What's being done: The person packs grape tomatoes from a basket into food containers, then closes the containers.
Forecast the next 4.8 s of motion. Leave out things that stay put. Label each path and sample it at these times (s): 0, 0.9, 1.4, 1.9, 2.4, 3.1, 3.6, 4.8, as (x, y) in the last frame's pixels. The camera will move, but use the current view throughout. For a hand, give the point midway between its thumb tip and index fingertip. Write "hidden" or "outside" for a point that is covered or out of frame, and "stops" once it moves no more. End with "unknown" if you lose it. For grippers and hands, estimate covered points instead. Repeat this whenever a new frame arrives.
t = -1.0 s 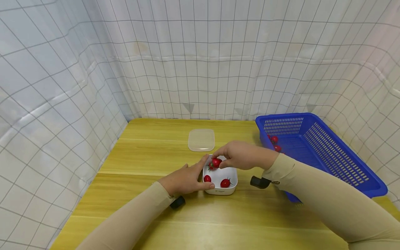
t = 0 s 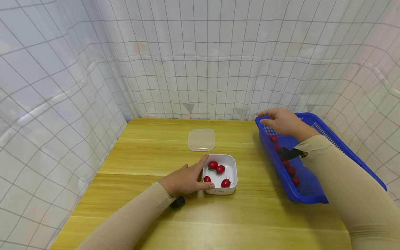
red grape tomato: (274, 140) (274, 140) (275, 139) (275, 140) (275, 140) (275, 139) (275, 139) (279, 132)
right hand: (251, 121) (269, 137) (267, 139) (268, 139) (268, 140) (268, 140) (269, 139) (271, 135)

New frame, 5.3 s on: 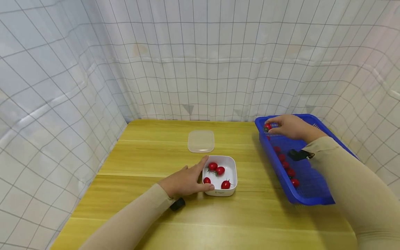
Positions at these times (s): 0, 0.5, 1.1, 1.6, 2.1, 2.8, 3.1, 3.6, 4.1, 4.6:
red grape tomato: (267, 127) (242, 140) (227, 156) (223, 162) (219, 165) (220, 184) stops
right hand: (259, 129) (235, 140) (220, 159) (216, 163) (211, 168) (221, 149) (249, 126) (262, 137) (261, 139) (263, 141)

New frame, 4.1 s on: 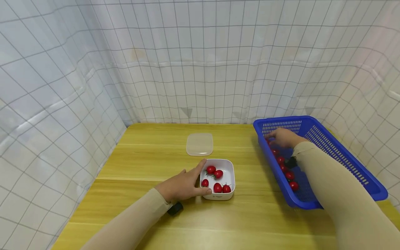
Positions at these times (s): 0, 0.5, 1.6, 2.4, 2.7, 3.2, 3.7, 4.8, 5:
red grape tomato: (267, 141) (269, 142) (270, 142) (270, 142) (270, 141) (273, 132) (262, 127) (225, 156) (224, 158)
right hand: (260, 141) (262, 143) (263, 145) (263, 145) (263, 144) (266, 133) (254, 127) (218, 158) (216, 161)

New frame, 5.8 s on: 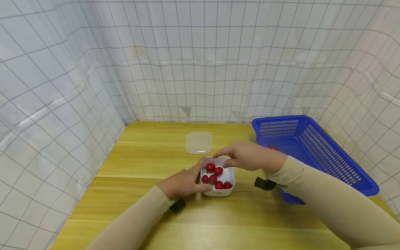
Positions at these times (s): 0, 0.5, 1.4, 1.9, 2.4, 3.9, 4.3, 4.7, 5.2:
red grape tomato: (274, 149) (274, 149) (274, 149) (274, 149) (274, 149) (274, 149) (276, 147) (276, 137) (248, 135)
right hand: (212, 162) (258, 132) (267, 150) (269, 149) (269, 149) (269, 149) (270, 149) (269, 138) (241, 136)

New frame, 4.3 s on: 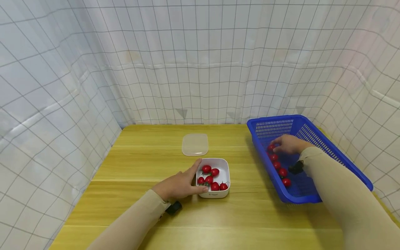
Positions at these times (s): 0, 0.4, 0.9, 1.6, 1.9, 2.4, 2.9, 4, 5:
red grape tomato: (271, 147) (272, 137) (242, 135) (212, 165) (221, 177) stops
right hand: (265, 149) (264, 138) (235, 137) (207, 163) (222, 147) (262, 137) (261, 137) (253, 145) (254, 145)

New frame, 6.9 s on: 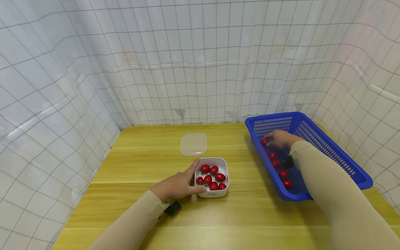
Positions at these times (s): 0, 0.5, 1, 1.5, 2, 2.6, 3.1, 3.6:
red grape tomato: (264, 142) (265, 141) (264, 129) (242, 132) (219, 156) (213, 174) stops
right hand: (259, 143) (259, 141) (257, 129) (234, 133) (212, 158) (213, 156) (262, 143) (267, 152)

